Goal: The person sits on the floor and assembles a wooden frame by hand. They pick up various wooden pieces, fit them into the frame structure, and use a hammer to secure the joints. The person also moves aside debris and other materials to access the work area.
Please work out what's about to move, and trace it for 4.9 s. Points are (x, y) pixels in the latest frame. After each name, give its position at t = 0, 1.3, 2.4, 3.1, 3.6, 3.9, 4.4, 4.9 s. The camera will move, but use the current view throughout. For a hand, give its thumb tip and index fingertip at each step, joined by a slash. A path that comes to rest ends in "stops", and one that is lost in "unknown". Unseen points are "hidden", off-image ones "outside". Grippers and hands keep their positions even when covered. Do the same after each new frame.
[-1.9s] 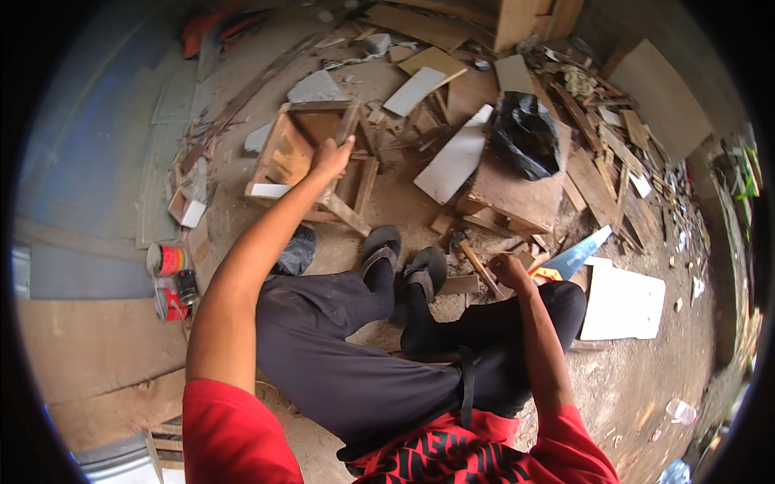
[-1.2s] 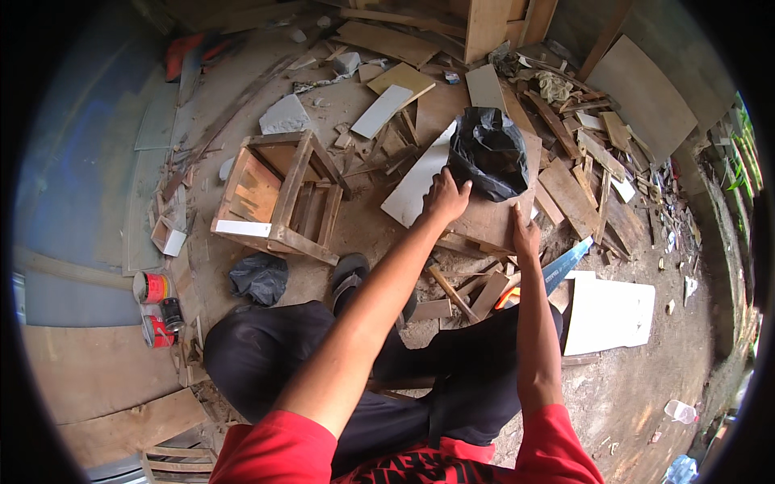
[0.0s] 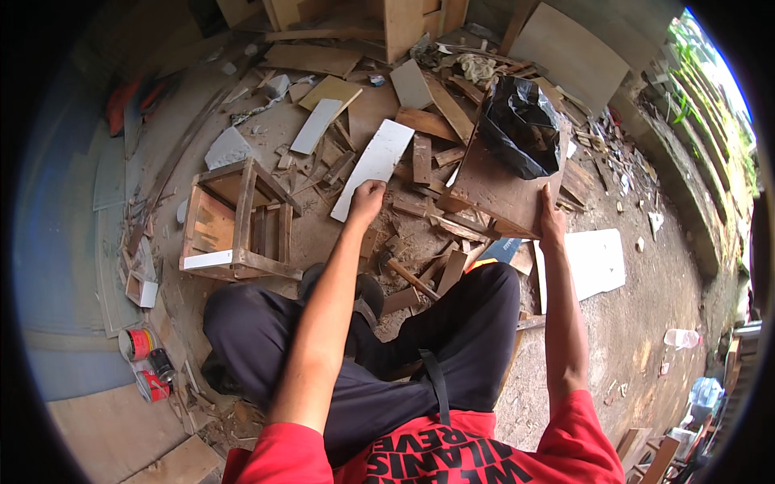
wooden stool with plywood top: (503, 184) (574, 270) (557, 212) stops
black plastic bag: (522, 126) (622, 259) (618, 250) stops
long rough wooden plank: (451, 109) (451, 109) (451, 109) (411, 100) (408, 88) stops
wide orange-brown plank: (426, 123) (426, 123) (426, 123) (426, 123) (439, 131) (434, 123) (455, 164) (475, 100)
left hand: (383, 183)/(384, 186) (488, 157)/(485, 163) (426, 185)/(427, 183) (415, 181)/(418, 181) (418, 192)/(419, 191) (419, 189)/(419, 190) (422, 185)/(425, 186) (413, 180)/(416, 180)
right hand: (545, 188)/(538, 207) (591, 282)/(576, 298) (473, 169)/(494, 156) (428, 150)/(438, 145) (458, 151)/(474, 126) (463, 139)/(465, 134) (465, 185)/(462, 195) (504, 155)/(514, 162)

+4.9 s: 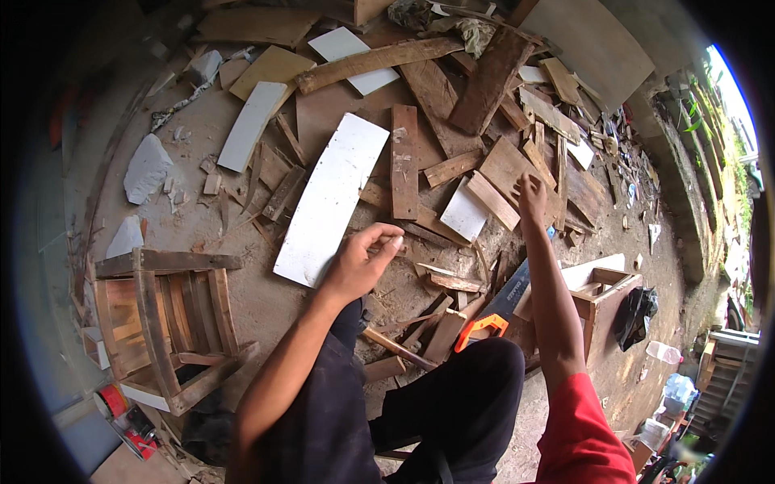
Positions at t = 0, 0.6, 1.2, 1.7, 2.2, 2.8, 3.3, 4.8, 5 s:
wide light brown board: (515, 175) (515, 179) (486, 217) (495, 146) (541, 124) stops
reddish-brown plank with paint marks: (404, 162) (404, 162) (404, 162) (404, 162) (404, 162) (410, 159) (427, 151) stops
long white board: (329, 200) (329, 200) (329, 200) (329, 200) (329, 200) (329, 200) (335, 192) (275, 123) (275, 123)
left hand: (398, 243)/(402, 235) (401, 249)/(404, 244) (401, 246)/(402, 242) (386, 236)/(390, 235) (382, 239)/(387, 238) (380, 237)/(387, 238) (324, 217)/(300, 202) (357, 216)/(350, 205) (341, 209)/(339, 200)
right hand: (520, 172)/(527, 176) (515, 217)/(543, 178) (506, 266)/(526, 218) (498, 206)/(536, 161) (395, 196)/(421, 170) (398, 200)/(420, 193) (408, 239)/(430, 202) (428, 203)/(439, 193) (457, 139)/(481, 136)

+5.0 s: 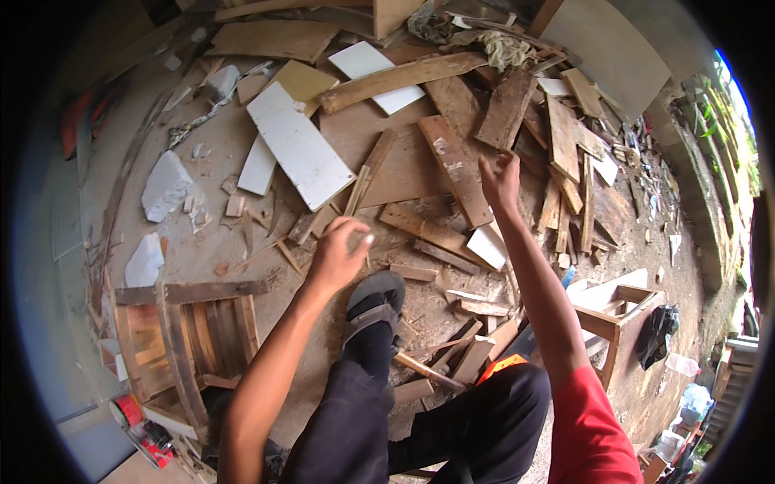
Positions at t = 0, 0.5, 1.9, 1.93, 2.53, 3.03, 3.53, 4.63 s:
wide orange-brown plank: (506, 109) (505, 107) (497, 132) stops
reddish-brown plank with paint marks: (455, 171) (455, 171) (392, 231) (390, 223) (376, 173) stops
tan plank with nail holes: (430, 232) (430, 232) (430, 232) (430, 232) (421, 229) (413, 284) (387, 391) (434, 458)
left hand: (369, 238)/(365, 229) (307, 272)/(314, 269) (388, 261)/(386, 246) (388, 254)/(385, 238) (353, 234)/(346, 227) (418, 280)/(415, 249) (354, 333)/(358, 329) (180, 369)/(210, 351)
right hand: (482, 160)/(505, 156) (487, 128)/(489, 135) (445, 287)/(430, 281) (452, 281)/(440, 275) (433, 240)/(443, 219) (439, 291)/(439, 273) (419, 422)/(483, 359) (429, 427)/(411, 429)

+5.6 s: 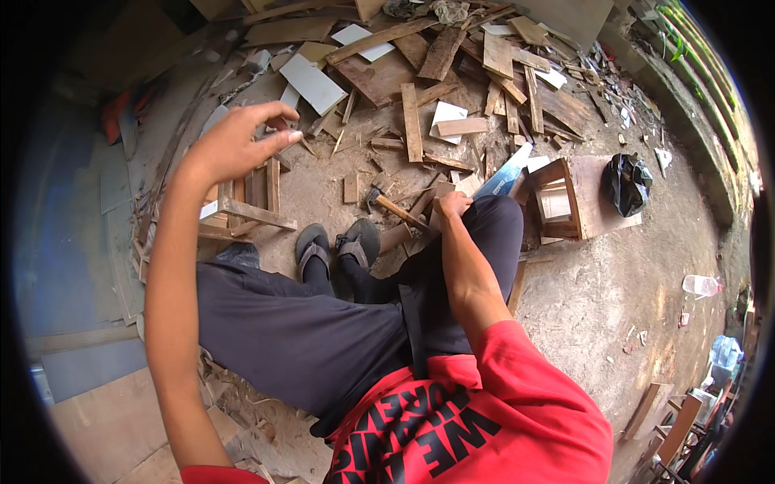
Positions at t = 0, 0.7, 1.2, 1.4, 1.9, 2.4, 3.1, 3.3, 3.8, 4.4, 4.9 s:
short wooden block: (441, 201) (442, 195) (418, 160) (411, 158) (447, 179) (431, 132) (439, 130) (477, 144) (486, 153) (488, 147) (492, 141)
left hand: (294, 137)/(291, 119) (312, 210)/(310, 198) (299, 209)/(298, 201) (305, 210)/(303, 202) (313, 207)/(311, 199) (308, 219)/(306, 211) (326, 200)/(323, 188) (343, 175)/(339, 160) (424, 110)/(418, 91) (479, 75)/(467, 62) (467, 95)/(456, 90)
right hand: (436, 198)/(460, 195) (432, 202)/(454, 195) (420, 152)/(419, 157) (413, 152)/(412, 160) (449, 170)/(450, 174) (420, 145)/(441, 135) (432, 150)/(453, 139) (462, 152)/(494, 147) (443, 156)/(462, 153) (469, 149)/(485, 146) (484, 126)/(479, 143)

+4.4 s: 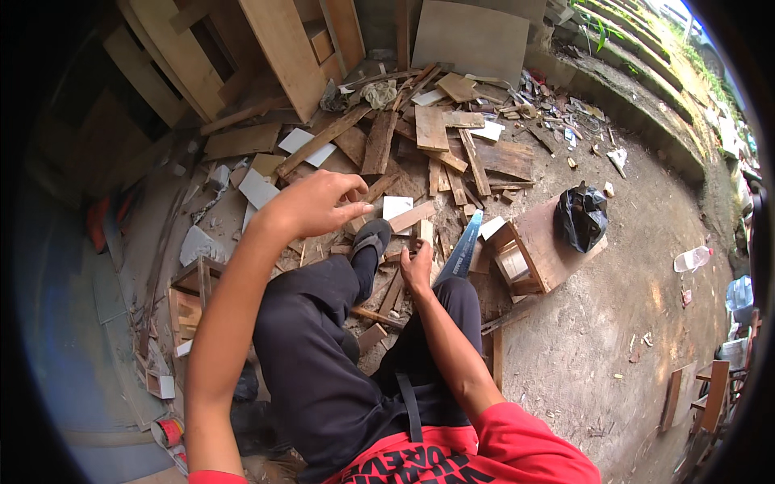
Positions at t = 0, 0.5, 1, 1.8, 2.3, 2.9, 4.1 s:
wide orange-brown plank: (379, 143) (379, 143) (379, 143) (379, 143) (369, 138) (349, 147) (349, 147)
narrow weathered wooden slat: hidden hidden hidden (428, 171) (428, 171) (428, 171) (444, 174)
left hand: (369, 209)/(361, 193) (374, 218)/(367, 211) (386, 179)/(387, 177) (350, 214)/(349, 206) (364, 239)/(363, 217) (362, 238)/(360, 216) unknown
right hand: (405, 248)/(419, 239) (411, 223)/(412, 239) (423, 184)/(431, 185) (401, 163)/(406, 142) (378, 167)/(393, 158) (387, 199)/(394, 177) (445, 189)/(454, 186)

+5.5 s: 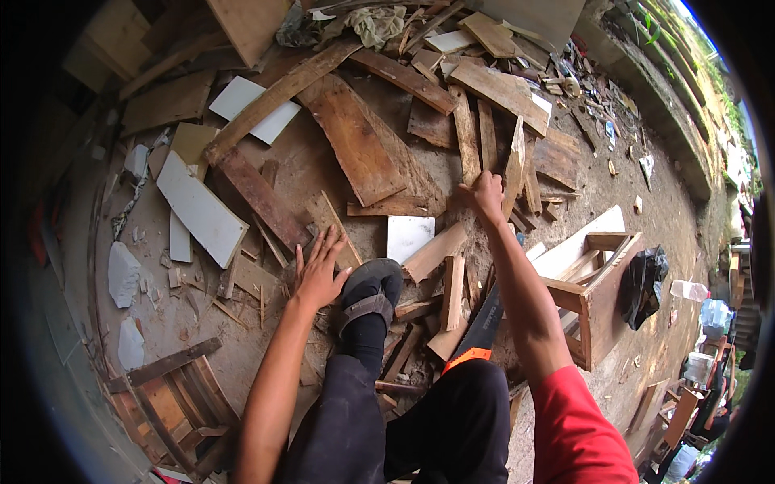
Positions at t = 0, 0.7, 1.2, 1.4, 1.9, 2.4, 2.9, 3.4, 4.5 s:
narrow weathered wooden slat: (466, 137) (454, 172) (416, 186) (407, 190) (480, 168) (480, 188) stops
large rough brown plank: (403, 157) (403, 157) (403, 157) (403, 157) (403, 157) (375, 150) (350, 138) (363, 139) (362, 143)
left hand: (347, 269)/(345, 234) (348, 270)/(346, 235) (350, 269)/(347, 235) (348, 269)/(345, 234) (346, 270)/(344, 234) (344, 271)/(343, 235) (344, 271)/(342, 236) (349, 270)/(345, 235) (301, 227)/(288, 229)
right hand: (464, 188)/(482, 178) (452, 231)/(471, 211) (428, 252)/(440, 228) (434, 256)/(441, 224) (458, 218)/(481, 196) (399, 205)/(419, 186) (403, 218)/(408, 191) (415, 210)/(422, 188) (419, 215)/(424, 189)

